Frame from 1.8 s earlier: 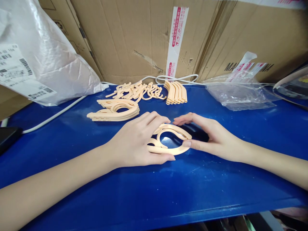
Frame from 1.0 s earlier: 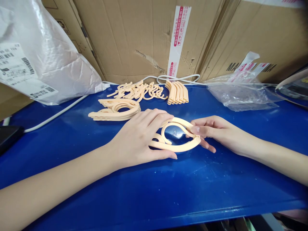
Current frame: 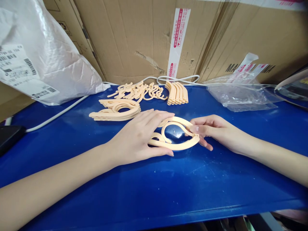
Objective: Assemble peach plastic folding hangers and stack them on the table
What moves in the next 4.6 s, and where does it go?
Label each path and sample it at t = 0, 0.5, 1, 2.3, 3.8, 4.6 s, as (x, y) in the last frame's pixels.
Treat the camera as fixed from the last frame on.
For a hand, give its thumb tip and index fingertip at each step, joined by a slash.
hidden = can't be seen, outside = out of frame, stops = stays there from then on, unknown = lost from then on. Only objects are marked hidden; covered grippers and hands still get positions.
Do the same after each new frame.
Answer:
folded peach plastic hanger: (170, 134) (138, 101) (113, 103) (118, 106) (116, 107) (116, 107)
left hand: (174, 155)/(176, 118) (146, 118)/(143, 89) (115, 110)/(114, 91) (121, 114)/(122, 89) (87, 100)/(85, 105) (104, 100)/(101, 101)
right hand: (188, 129)/(193, 139) (187, 133)/(179, 121) (184, 136)/(173, 121) (185, 136)/(173, 122) unknown

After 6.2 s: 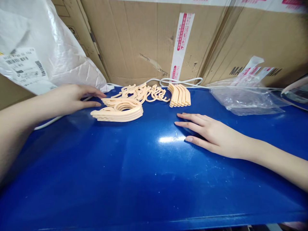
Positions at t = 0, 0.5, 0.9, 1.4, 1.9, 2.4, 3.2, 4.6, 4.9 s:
left hand: (105, 103)/(103, 99) (106, 104)/(104, 102) (107, 104)/(105, 102) (109, 104)/(104, 103) (108, 103)/(105, 103) (110, 103)/(106, 103) (108, 103)/(105, 101) (83, 120)/(86, 116) unknown

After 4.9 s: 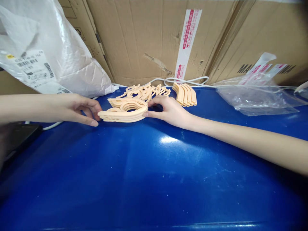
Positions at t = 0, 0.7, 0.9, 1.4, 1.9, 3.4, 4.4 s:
right hand: (145, 113)/(145, 110) (145, 113)/(146, 109) (145, 112)/(146, 109) (145, 112)/(146, 109) (144, 112)/(146, 109) (145, 112)/(147, 109) (157, 80)/(158, 84)

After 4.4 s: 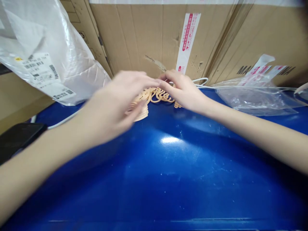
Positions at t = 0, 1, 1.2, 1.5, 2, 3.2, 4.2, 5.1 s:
pair of long peach hanger arms: hidden (192, 95) (193, 95) (196, 95) hidden (179, 123) (188, 147) (187, 146)
right hand: (156, 83)/(157, 86) (187, 91)/(192, 86) (189, 91)/(192, 87) (190, 92)/(193, 88) unknown

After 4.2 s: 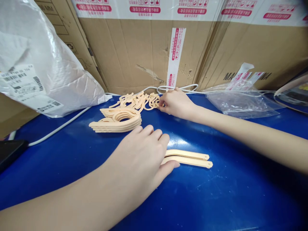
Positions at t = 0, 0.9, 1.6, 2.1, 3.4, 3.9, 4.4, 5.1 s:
curved peach hanger shoulder piece: hidden hidden hidden hidden (159, 102) (161, 104) (162, 105) (178, 125)
curved peach hanger shoulder piece: hidden hidden hidden hidden hidden (142, 101) (142, 101) (178, 138)
left hand: (175, 158)/(164, 150) (130, 105)/(110, 106) (130, 105)/(115, 107) (130, 104)/(123, 106) (157, 92)/(150, 105) (142, 105)/(134, 104) (138, 104)/(133, 105) (166, 127)/(161, 134)
right hand: (161, 105)/(162, 107) (157, 140)/(159, 139) (155, 142)/(160, 140) (155, 144)/(159, 140) (171, 102)/(174, 107) (175, 101)/(179, 106) (174, 102)/(178, 107) (191, 130)/(189, 132)

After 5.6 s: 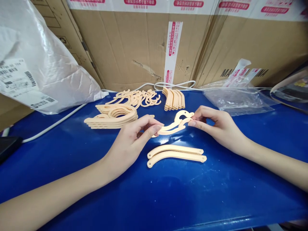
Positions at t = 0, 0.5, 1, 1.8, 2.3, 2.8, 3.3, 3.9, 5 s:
peach plastic hanger hook: (146, 128) (146, 128) (146, 128) (146, 128) (146, 128) (146, 128) (152, 125) (151, 125) (177, 140)
left hand: (160, 125)/(163, 130) (164, 132)/(167, 135) (166, 136)/(167, 134) (161, 132)/(165, 132) (160, 136)/(163, 123) (165, 140)/(165, 129) (152, 135)/(152, 134) (149, 133)/(150, 134) (173, 168)/(176, 163)
right hand: (189, 123)/(191, 126) (187, 124)/(191, 122) (186, 124)/(188, 124) (184, 127)/(184, 125) (185, 123)/(185, 120) (187, 119)/(186, 117) (186, 120)/(185, 117) (189, 115)/(187, 114) (185, 138)/(178, 130)

